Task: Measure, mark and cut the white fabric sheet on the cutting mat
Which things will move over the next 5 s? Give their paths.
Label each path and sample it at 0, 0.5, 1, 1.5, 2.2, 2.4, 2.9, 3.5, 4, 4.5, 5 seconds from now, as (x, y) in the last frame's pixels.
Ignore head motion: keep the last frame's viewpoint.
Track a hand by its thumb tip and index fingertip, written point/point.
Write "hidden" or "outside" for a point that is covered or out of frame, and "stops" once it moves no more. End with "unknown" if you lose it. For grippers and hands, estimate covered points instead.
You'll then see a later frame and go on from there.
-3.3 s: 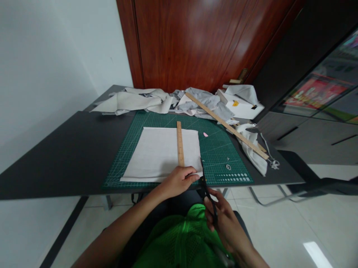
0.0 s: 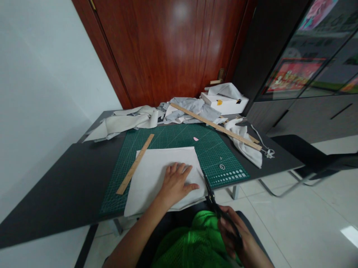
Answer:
black scissors: (214, 204) (214, 207) (214, 209) (214, 210) (214, 211) (214, 210) (213, 210) (214, 212) (214, 213) (214, 207) (211, 201)
left hand: (199, 189)/(192, 169) (204, 202)/(192, 170) (205, 206)/(192, 172) stops
right hand: (221, 218)/(216, 212) (217, 218)/(215, 212) (215, 220)/(214, 213) (215, 218)/(215, 212) (215, 220)/(214, 212) (214, 221)/(215, 212) (215, 221)/(215, 212) (214, 222)/(215, 212) (214, 224)/(215, 213) (219, 218)/(219, 214) (212, 207)/(212, 202)

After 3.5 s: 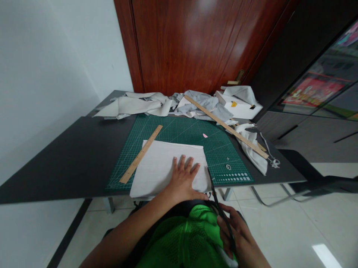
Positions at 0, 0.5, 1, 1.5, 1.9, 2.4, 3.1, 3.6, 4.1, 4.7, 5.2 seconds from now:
black scissors: (218, 205) (218, 206) (218, 202) (216, 195) (217, 196) (215, 193) (215, 196) stops
right hand: (220, 214)/(217, 206) (219, 216)/(217, 207) (224, 211)/(221, 209) (218, 200)/(216, 196) (222, 204)/(217, 201) (215, 198)/(216, 195) (214, 202)/(216, 197) (213, 201)/(216, 197) (214, 201)/(215, 198) stops

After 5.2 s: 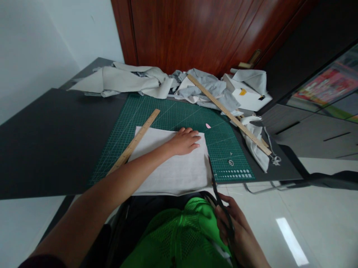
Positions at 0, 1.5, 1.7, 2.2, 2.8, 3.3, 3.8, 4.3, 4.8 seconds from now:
black scissors: (217, 196) (217, 197) (217, 196) (218, 194) (215, 184) (214, 184) (214, 184) (214, 185) (215, 180)
right hand: (218, 206)/(217, 196) (218, 207)/(217, 197) (217, 208)/(217, 198) (224, 204)/(221, 199) (217, 193)/(215, 188) (215, 194)/(215, 188) (215, 195)/(215, 188) (219, 196)/(215, 188) (220, 190)/(219, 186)

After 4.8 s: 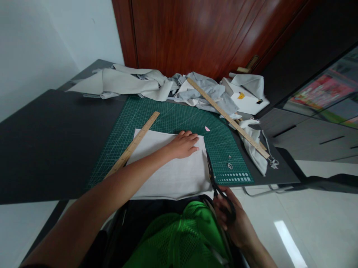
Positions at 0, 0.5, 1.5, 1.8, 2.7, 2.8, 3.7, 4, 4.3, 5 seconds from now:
right hand: (220, 194)/(218, 190) (213, 186)/(215, 184) (211, 188)/(213, 185) (211, 188)/(213, 185) (213, 189)/(215, 188) (213, 189)/(214, 188) (212, 190)/(213, 187) (212, 190)/(213, 186) (213, 191)/(214, 187) (217, 191)/(216, 188)

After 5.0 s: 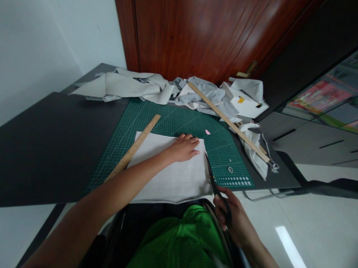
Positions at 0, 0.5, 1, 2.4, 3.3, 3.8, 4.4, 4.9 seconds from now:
black scissors: (214, 185) (214, 184) (213, 179) (213, 180) (211, 172) stops
right hand: (218, 195)/(217, 192) (217, 193)/(217, 192) (213, 187)/(215, 185) (213, 188)/(213, 184) (212, 176)/(214, 178) (213, 174)/(215, 177) (211, 174)/(213, 177) (211, 176)/(213, 177)

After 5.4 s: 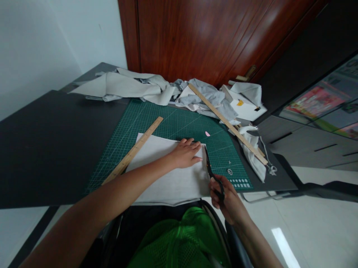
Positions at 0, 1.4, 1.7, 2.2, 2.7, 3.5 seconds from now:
black scissors: (211, 173) (211, 170) (211, 171) (211, 170) (229, 170) (247, 182)
thin white fabric strip: hidden hidden hidden hidden (216, 166) (245, 157)
left hand: (201, 159)/(202, 146) (201, 159)/(202, 146) (201, 159)/(202, 146) (202, 159)/(202, 147) (201, 159)/(202, 147) (189, 145)/(185, 141)
right hand: (211, 179)/(213, 179) (212, 174)/(213, 175) (211, 175)/(213, 175) (211, 175)/(213, 174) (230, 177)/(232, 176) (247, 190)/(248, 189)

